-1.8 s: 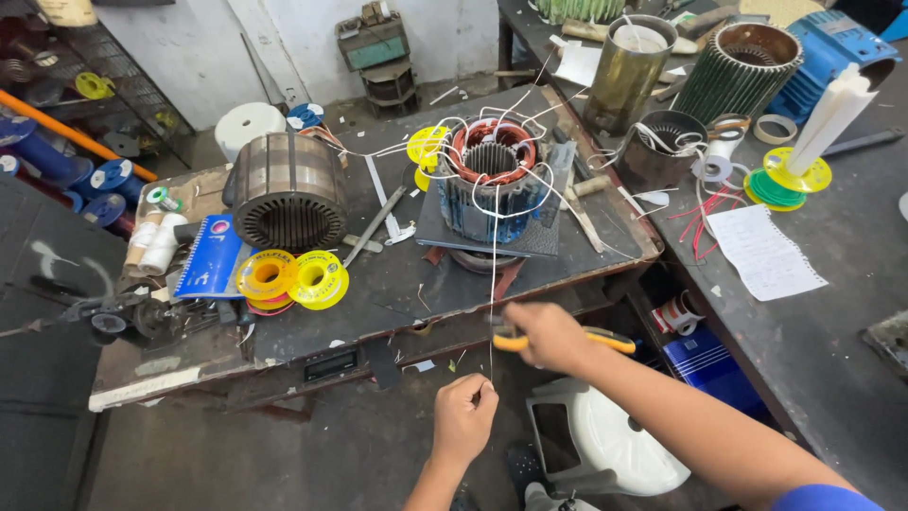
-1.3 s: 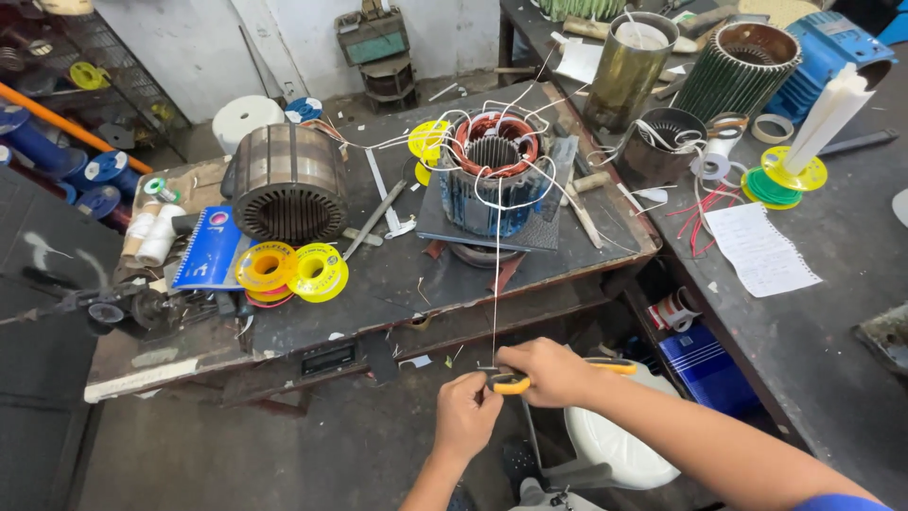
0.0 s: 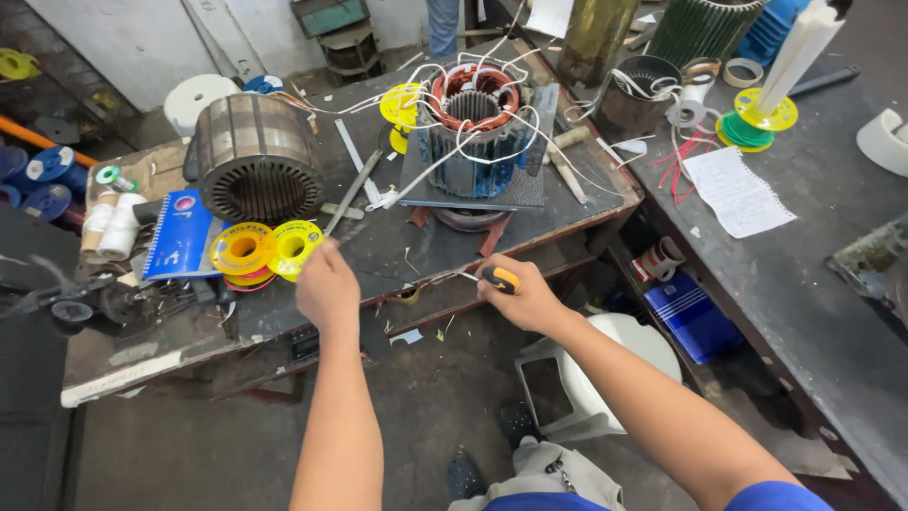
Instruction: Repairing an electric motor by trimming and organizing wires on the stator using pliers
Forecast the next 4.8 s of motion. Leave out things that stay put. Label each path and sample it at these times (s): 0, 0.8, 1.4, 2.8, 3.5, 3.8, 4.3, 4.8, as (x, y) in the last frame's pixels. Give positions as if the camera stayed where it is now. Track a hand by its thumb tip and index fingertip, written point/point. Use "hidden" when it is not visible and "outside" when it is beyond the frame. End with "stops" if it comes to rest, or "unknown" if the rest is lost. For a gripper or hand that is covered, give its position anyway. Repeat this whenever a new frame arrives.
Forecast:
yellow-handled scissors: (504, 281) (518, 284) (529, 311) (534, 312) (489, 234) (534, 288) (529, 313) (534, 282)
white-sleeved lead wire: (457, 273) (462, 243) (469, 240) (470, 241) (466, 231) (461, 235) (473, 241) (475, 240)
left hand: (325, 245)/(333, 245) (452, 317)/(457, 337) (458, 322)/(451, 346) (461, 322)/(450, 350) (378, 251)/(377, 230) (444, 322)/(443, 332) (464, 345)/(453, 357) (464, 348)/(451, 355)
right hand: (479, 287)/(474, 283) (481, 295)/(483, 281) (484, 317)/(485, 312) (508, 325)/(491, 314) (487, 249)/(457, 232) (487, 286)/(482, 260) (496, 333)/(494, 324) (508, 293)/(491, 268)

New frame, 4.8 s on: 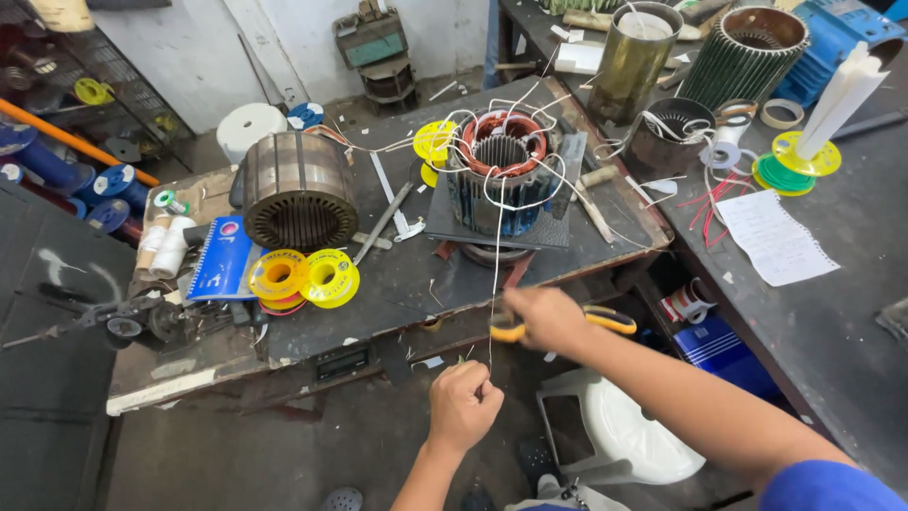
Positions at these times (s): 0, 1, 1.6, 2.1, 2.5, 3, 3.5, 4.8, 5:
yellow-handled scissors: (553, 325) (551, 335) (545, 325) (554, 356) (514, 270) (514, 267) (547, 319) (553, 323) (557, 356)
white-sleeved lead wire: (495, 284) (494, 282) (493, 279) (496, 280) (489, 267) (489, 259) (495, 275) (497, 273) (427, 217)
left hand: (480, 391)/(466, 398) (479, 397)/(466, 401) (480, 396)/(465, 397) (478, 408)/(462, 408) (506, 397)/(510, 413) (389, 261)/(394, 263) (478, 382)/(470, 390) (480, 392)/(468, 401) (467, 406)/(456, 414)
right hand: (527, 334)/(511, 309) (521, 345)/(506, 327) (520, 330)/(510, 310) (516, 371)/(511, 365) (510, 277)/(484, 252) (516, 280)/(493, 253) (500, 334)/(511, 315) (525, 328)/(510, 308) (527, 371)/(517, 363)

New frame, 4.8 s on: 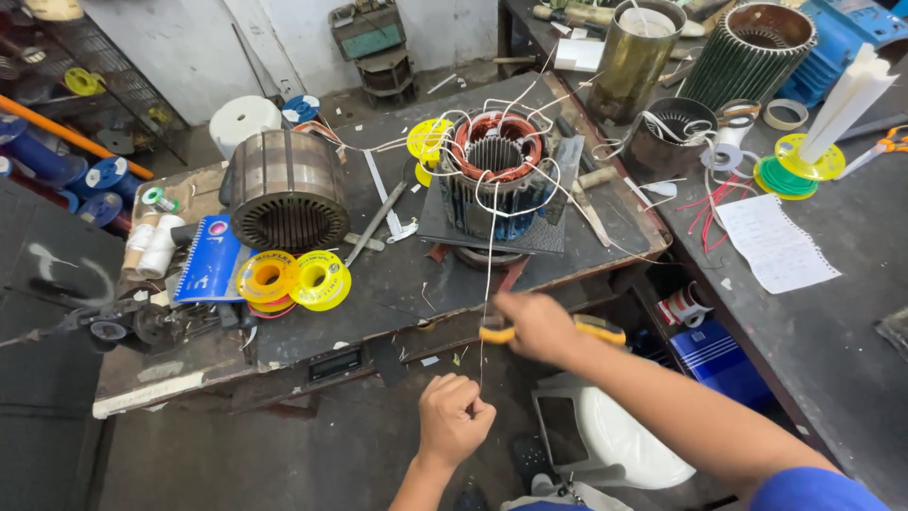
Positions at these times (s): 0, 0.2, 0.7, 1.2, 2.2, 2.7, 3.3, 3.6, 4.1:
yellow-handled scissors: (546, 332) (550, 368) (580, 232) (559, 294) (583, 318) (574, 296) (572, 324) (570, 292) (578, 329)
white-sleeved lead wire: (488, 284) (410, 227) stops
white-sleeved lead wire: hidden hidden hidden (519, 240) (514, 268) (508, 263) (503, 267) (506, 272) (510, 272)
left hand: (470, 405)/(457, 415) (457, 418)/(445, 427) (413, 295)/(417, 291) (513, 256)/(519, 258) (522, 364)/(528, 358) (515, 375)/(525, 363) (504, 386)/(515, 363) (498, 390)/(510, 371) (500, 386)/(499, 377)
right hand: (518, 337)/(503, 317) (518, 383)/(508, 374) (565, 249)/(565, 207) (552, 304)/(525, 274) (563, 331)/(525, 323) (554, 306)/(513, 292) (528, 324)/(517, 317) (522, 293)/(518, 267) (552, 345)/(523, 336)

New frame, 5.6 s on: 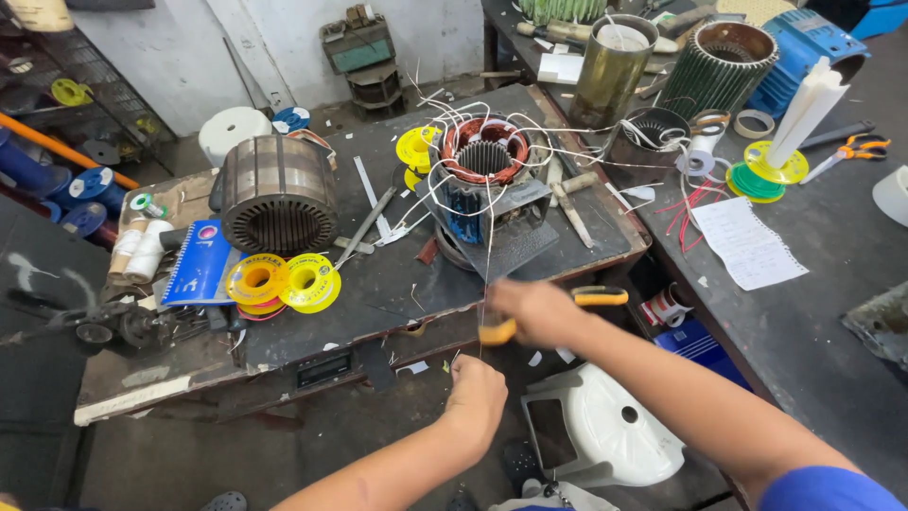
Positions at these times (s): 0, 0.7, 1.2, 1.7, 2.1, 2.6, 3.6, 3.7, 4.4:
yellow-handled scissors: (546, 315) (552, 329) (545, 313) (560, 265) (549, 275) (545, 306) (539, 319) (533, 297) (533, 282)
left hand: (472, 394)/(480, 413) (482, 380)/(500, 384) (478, 378)/(502, 377) (488, 380)/(522, 377) (392, 300)/(401, 288) (478, 356)/(486, 376) (479, 358)/(488, 378) (480, 358)/(488, 381) (478, 369)/(462, 391)
right hand: (523, 321)/(491, 312) (509, 335)/(494, 326) (523, 322)/(493, 308) (514, 257)/(489, 229) (507, 269)/(483, 253) (510, 306)/(505, 309) (493, 333)/(499, 329) (488, 314)/(495, 296) (491, 298)/(494, 276)

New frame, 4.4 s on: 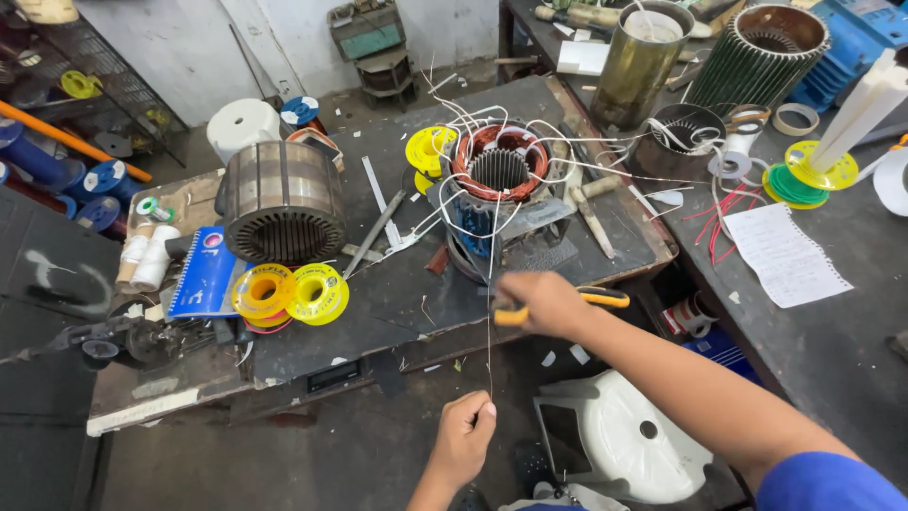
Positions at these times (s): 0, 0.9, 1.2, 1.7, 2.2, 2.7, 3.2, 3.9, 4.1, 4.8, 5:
yellow-handled scissors: (550, 307) (515, 285) (550, 292) (542, 318) (556, 320) (555, 337) (548, 305) (553, 335) (553, 334) (550, 351) (548, 362)
white-sleeved lead wire: (491, 291) (491, 268) (486, 276) (488, 287) stops
left hand: (490, 403)/(473, 427) (497, 389)/(505, 416) (396, 332)/(404, 338) (491, 387)/(492, 417) (493, 389)/(488, 415) (495, 394)/(488, 420) (492, 392)/(484, 419) (487, 392)/(479, 418) (488, 395)/(477, 419) (485, 395)/(465, 425) (486, 394)/(466, 424)
right hand: (504, 322)/(508, 299) (513, 303)/(486, 262) (512, 302)/(491, 265) (505, 316)/(501, 308) (526, 326)/(515, 321) (519, 346)/(511, 341) (501, 298)/(506, 291) (518, 343)/(508, 325) (521, 344)/(509, 334) (518, 361)/(499, 352) (512, 368)/(493, 356)

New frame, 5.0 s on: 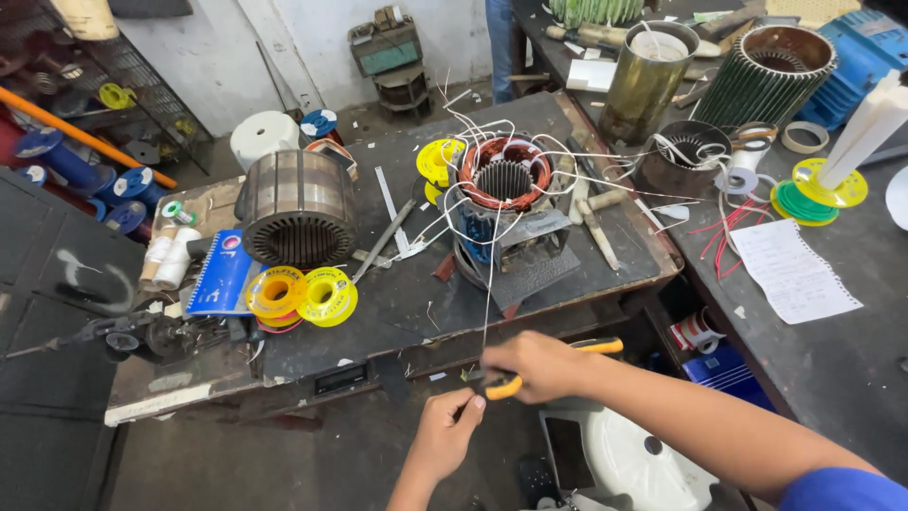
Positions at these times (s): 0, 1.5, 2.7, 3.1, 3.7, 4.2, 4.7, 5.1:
yellow-handled scissors: (545, 368) (549, 372) (537, 345) (506, 287) (543, 343) stops
white-sleeved lead wire: (490, 295) (489, 296) (482, 294) (484, 276) (486, 293) stops
left hand: (482, 396)/(462, 425) (482, 400)/(468, 424) (471, 400)/(457, 420) (442, 391)/(455, 337) (480, 393)/(476, 419) (476, 393)/(454, 415) (481, 396)/(456, 417) (481, 398)/(460, 419)
right hand: (509, 372)/(490, 359) (507, 387)/(507, 376) (513, 352)/(489, 333) (512, 306)/(479, 271) (509, 343)/(506, 337) (519, 355)/(500, 334) (505, 362)/(502, 353) (491, 370)/(492, 341)

